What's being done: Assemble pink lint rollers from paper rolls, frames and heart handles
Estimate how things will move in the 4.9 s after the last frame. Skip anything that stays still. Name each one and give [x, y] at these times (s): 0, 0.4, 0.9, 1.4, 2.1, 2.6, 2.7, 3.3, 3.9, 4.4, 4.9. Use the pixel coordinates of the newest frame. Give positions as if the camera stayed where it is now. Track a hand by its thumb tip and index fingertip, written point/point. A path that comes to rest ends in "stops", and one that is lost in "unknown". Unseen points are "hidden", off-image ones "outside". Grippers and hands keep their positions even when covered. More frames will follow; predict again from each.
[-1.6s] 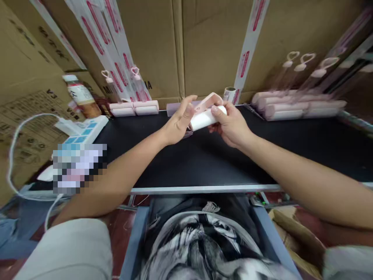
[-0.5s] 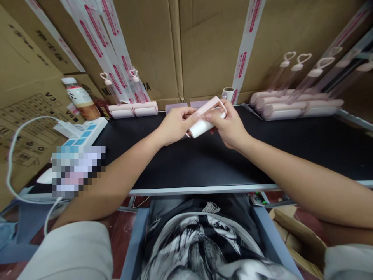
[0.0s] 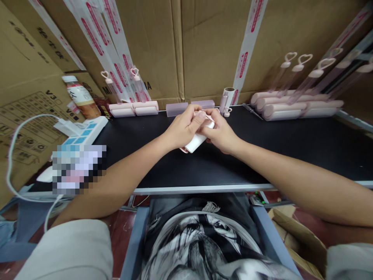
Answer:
white paper roll with pink end caps: [198, 138] [196, 139] [200, 128] [202, 125] [201, 129] [201, 129] [201, 129] [231, 108] [226, 116] [224, 119] [221, 121]
pink roller frame: [200, 115] [196, 117] [192, 111] [193, 116] [192, 118] [193, 118] [193, 118] [218, 107] [214, 117] [213, 120] [210, 122]
translucent handle with heart top: [187, 134] [187, 134] [187, 134] [187, 134] [187, 134] [187, 134] [187, 134] [187, 134] [198, 120] [197, 123] [198, 124]
left hand: [207, 112]/[203, 115] [211, 110]/[201, 119] [210, 105]/[199, 106] [200, 103]/[197, 102] [204, 104]/[199, 109] [205, 110]/[202, 109] [202, 110]/[202, 109] [192, 123]/[184, 126] [201, 126]/[199, 122] [199, 129]/[199, 123] [199, 129]/[197, 123]
right hand: [192, 129]/[200, 117] [191, 132]/[204, 121] [191, 130]/[204, 114] [193, 131]/[203, 107] [191, 135]/[193, 106] [188, 136]/[200, 95] [188, 138]/[200, 93] [221, 99]/[226, 86] [216, 105]/[217, 102] [212, 109]/[213, 103] [209, 112]/[213, 106]

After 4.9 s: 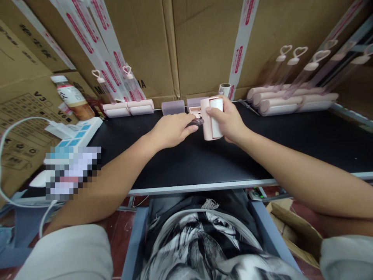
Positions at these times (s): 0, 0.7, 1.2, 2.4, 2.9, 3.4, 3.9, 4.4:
white paper roll with pink end caps: [217, 118] [215, 122] [214, 121] [179, 98] [186, 101] [181, 102] [188, 114] [190, 116]
pink roller frame: [206, 120] [205, 122] [204, 123] [175, 104] [174, 107] [170, 107] [179, 118] [181, 119]
translucent handle with heart top: [194, 122] [195, 124] [194, 125] [169, 111] [167, 115] [162, 114] [168, 121] [170, 122]
translucent purple roller cover: [173, 107] [173, 107] [173, 107] [173, 107] [178, 133] [190, 122] [205, 108] [202, 111]
left hand: [195, 127]/[194, 121] [195, 130]/[193, 124] [196, 131]/[192, 127] [173, 120]/[169, 117] [182, 125]/[168, 113] [170, 119]/[162, 115] [176, 127]/[171, 122] [177, 129]/[175, 123]
right hand: [205, 109]/[209, 103] [203, 111]/[208, 105] [202, 113]/[207, 106] [202, 111]/[205, 106] [184, 137]/[178, 122] unknown

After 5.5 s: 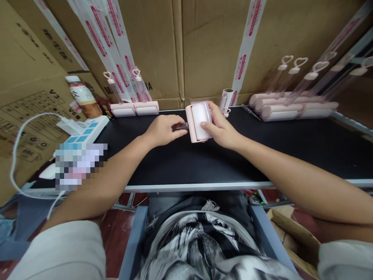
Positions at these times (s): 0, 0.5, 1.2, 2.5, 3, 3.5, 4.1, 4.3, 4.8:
white paper roll with pink end caps: [200, 121] [199, 123] [202, 123] [122, 119] stops
pink roller frame: [191, 124] [189, 126] [192, 126] [124, 111] [125, 111] [119, 112] stops
translucent handle with heart top: [180, 127] [179, 127] [182, 128] [111, 91] [106, 91] [110, 85] [108, 97] stops
translucent purple roller cover: [203, 120] [202, 121] [202, 123] [122, 120] stops
translucent handle tube: hidden hidden hidden [226, 102] [226, 102] [224, 103] [223, 104] [225, 104] [206, 123]
left hand: [185, 133]/[184, 128] [184, 133]/[183, 129] [186, 133]/[184, 129] [130, 105]/[119, 107] [129, 103]/[120, 108] [123, 85]/[121, 78] [187, 121]/[190, 116] [187, 123]/[189, 119] [202, 139]/[210, 118]
right hand: [197, 124]/[199, 104] [197, 125]/[198, 105] [198, 127]/[199, 100] [194, 141]/[188, 117] [193, 144]/[185, 131] [214, 110]/[211, 109] [221, 101]/[221, 91] [227, 98]/[226, 96] [207, 107]/[212, 110]

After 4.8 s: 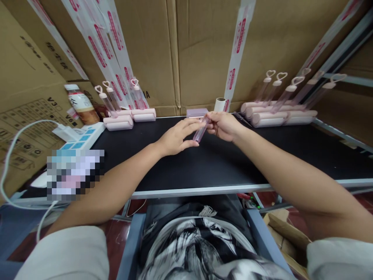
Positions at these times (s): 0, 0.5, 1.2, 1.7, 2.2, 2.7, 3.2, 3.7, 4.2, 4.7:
translucent handle tube: [201, 130] [196, 143] [191, 141] [186, 133] [184, 135] [185, 141] [184, 144] [184, 145] [184, 144] [179, 124]
pink heart-shaped handle cap: [221, 120] [221, 120] [218, 117] [196, 127] [197, 132] [195, 141] [194, 143] [194, 144] [193, 143] [198, 130]
left hand: [198, 145]/[205, 125] [204, 153]/[211, 138] [197, 147]/[194, 142] [195, 137]/[192, 132] [194, 140]/[192, 136] [193, 146]/[185, 145] [191, 149]/[183, 146] [190, 149]/[182, 145] [192, 150]/[183, 146] [183, 125]/[175, 120]
right hand: [202, 115]/[207, 118] [194, 131]/[195, 129] [219, 115]/[222, 117] [198, 123]/[203, 125] [193, 135]/[198, 131] [191, 144]/[199, 149] [191, 147]/[199, 151] [190, 146]/[199, 151] [188, 147]/[198, 152] [195, 131]/[193, 138]

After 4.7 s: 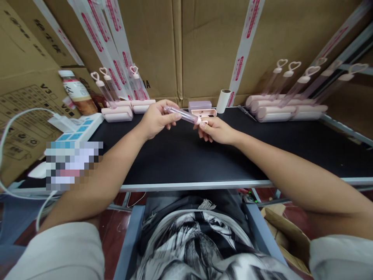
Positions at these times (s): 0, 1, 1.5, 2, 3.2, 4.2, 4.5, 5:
translucent handle tube: [181, 114] [181, 135] stops
white paper roll: [223, 101] [221, 101] [223, 93] [184, 114] [185, 122] [183, 120] [184, 124] [185, 128]
round pink end cap: [205, 117] [205, 117] [205, 117] [204, 117] [211, 133] [224, 175] [207, 136] [196, 125]
left hand: [185, 117]/[176, 111] [185, 141]/[184, 136] [186, 135]/[184, 122] [196, 125]/[189, 110] [192, 132]/[189, 117] [191, 129]/[188, 115] [191, 134]/[189, 120] [193, 138]/[192, 124]
right hand: [197, 124]/[195, 131] [223, 105]/[222, 93] [232, 87]/[231, 91] [201, 123]/[197, 112] [209, 137]/[211, 134] [227, 186]/[219, 182] [205, 146]/[204, 138] [193, 136]/[194, 124]

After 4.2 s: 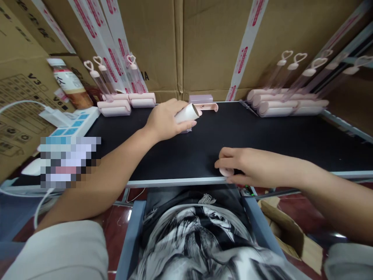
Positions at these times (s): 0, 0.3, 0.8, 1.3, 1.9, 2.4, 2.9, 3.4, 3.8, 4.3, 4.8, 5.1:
white paper roll: [185, 114] [186, 119] [187, 123] [186, 115] [182, 111] [174, 110] [173, 106] [176, 104] [183, 106] [193, 109] [189, 105] [189, 104]
round pink end cap: [226, 170] [210, 131] [199, 120] [197, 110] [186, 97] [171, 93] [157, 96] hidden hidden hidden hidden hidden
round pink end cap: [199, 113] [199, 113] [199, 113] [199, 113] [199, 113] [198, 116] [204, 121] [207, 124] [210, 102] [209, 104] [203, 96] [202, 96]
left hand: [193, 124]/[189, 110] [192, 129]/[191, 115] [195, 133]/[194, 119] [195, 125]/[192, 111] [190, 111]/[185, 88] [183, 100]/[170, 90] [170, 84]/[164, 94] [173, 89]/[168, 100] [176, 94]/[175, 106] [182, 92]/[185, 111] [175, 93]/[184, 110] [176, 90]/[185, 109]
right hand: [229, 181]/[222, 177] [209, 142]/[207, 133] [196, 131]/[196, 119] [201, 130]/[206, 90] [205, 116]/[202, 96] [202, 123]/[195, 116] [201, 125]/[201, 122] [208, 126]/[210, 126] [208, 109]/[217, 109] [206, 110]/[210, 112] [206, 121]/[212, 106] [209, 121]/[212, 105]

